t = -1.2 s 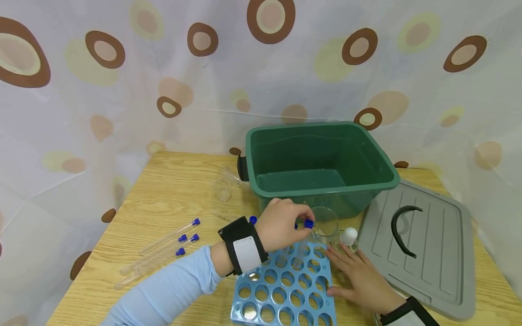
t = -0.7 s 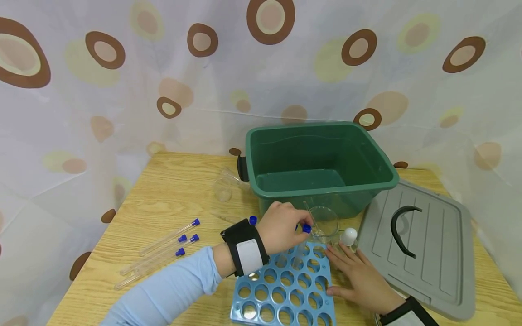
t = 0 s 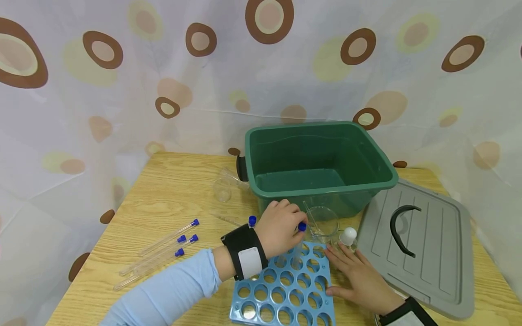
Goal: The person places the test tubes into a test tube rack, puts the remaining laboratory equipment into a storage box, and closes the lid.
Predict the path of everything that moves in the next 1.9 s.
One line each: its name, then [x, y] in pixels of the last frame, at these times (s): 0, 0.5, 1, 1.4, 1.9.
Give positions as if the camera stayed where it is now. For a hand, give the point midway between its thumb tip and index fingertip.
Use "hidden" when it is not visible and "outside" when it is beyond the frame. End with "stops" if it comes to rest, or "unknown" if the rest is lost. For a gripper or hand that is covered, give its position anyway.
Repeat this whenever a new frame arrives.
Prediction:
clear test tube with blue cap: [168, 237] [170, 236] [171, 234] [174, 225] [174, 196]
left hand: [309, 225] [228, 187] [202, 217] [201, 211] [202, 181]

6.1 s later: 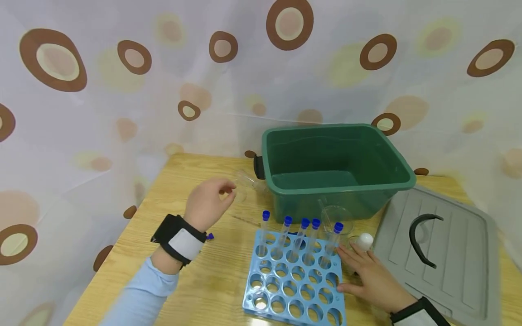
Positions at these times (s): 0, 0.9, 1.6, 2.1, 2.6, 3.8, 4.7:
clear test tube with blue cap: hidden [177, 237] [189, 203] [212, 202] [242, 213] [265, 247] [269, 251]
left hand: [245, 192] [207, 219] [210, 180] [225, 172] [251, 182] [278, 225] [254, 213]

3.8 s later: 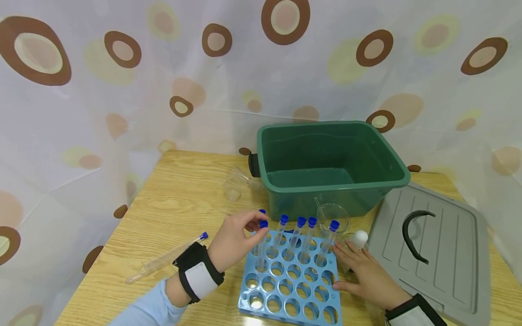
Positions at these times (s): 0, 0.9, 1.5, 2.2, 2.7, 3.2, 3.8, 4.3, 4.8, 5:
clear test tube with blue cap: [174, 253] [176, 252] [177, 252] [187, 202] [200, 195] [223, 200] [267, 200] [291, 226] [281, 244] [281, 245]
left hand: [274, 224] [249, 212] [213, 232] [216, 184] [220, 172] [235, 170] [278, 167] [301, 199] [296, 221] [296, 222]

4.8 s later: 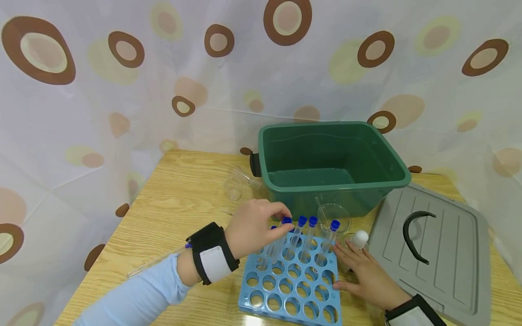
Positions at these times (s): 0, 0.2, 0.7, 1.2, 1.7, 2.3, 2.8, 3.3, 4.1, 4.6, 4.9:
clear test tube with blue cap: [281, 244] [281, 244] [284, 249] [282, 254] [279, 251] [284, 251] stops
clear test tube with blue cap: [158, 261] [158, 261] [158, 261] [158, 261] [158, 261] [158, 261] [169, 248] [177, 228] [218, 205] [260, 203] [293, 216]
left hand: [296, 221] [296, 222] [299, 231] [297, 240] [291, 229] [207, 226] [205, 232] [206, 209] [225, 179] [277, 173] [308, 186]

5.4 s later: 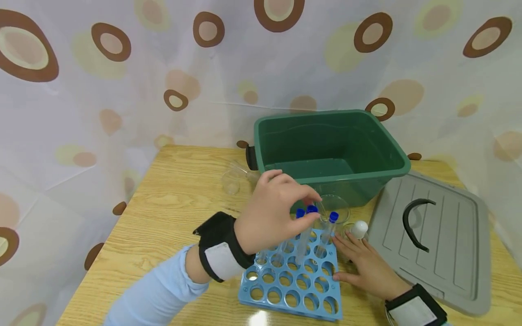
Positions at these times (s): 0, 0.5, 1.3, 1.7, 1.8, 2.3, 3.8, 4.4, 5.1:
clear test tube with blue cap: [305, 237] [299, 245] [297, 251] [300, 247] stops
light blue test tube rack: [290, 267] [290, 267] [290, 267] [290, 267] [290, 267] [290, 268] [256, 272] [231, 266] [201, 257]
left hand: [322, 208] [315, 221] [311, 230] [289, 233] [277, 237] [265, 250] [232, 249] [208, 247] [177, 243]
right hand: [333, 253] [334, 253] [334, 253] [334, 253] [334, 253] [333, 254] [306, 256] [334, 247] [399, 163]

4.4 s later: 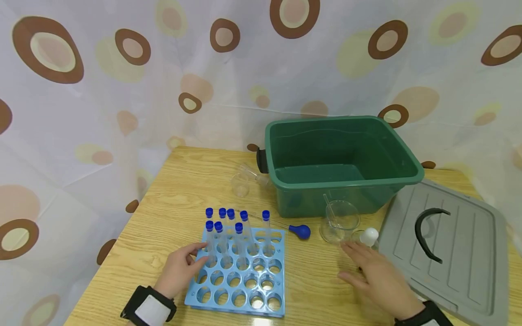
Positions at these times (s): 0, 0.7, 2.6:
light blue test tube rack: [239, 267] [209, 257] [200, 215]
left hand: [217, 247] [187, 242] unknown
right hand: [343, 252] [412, 170] [409, 172]

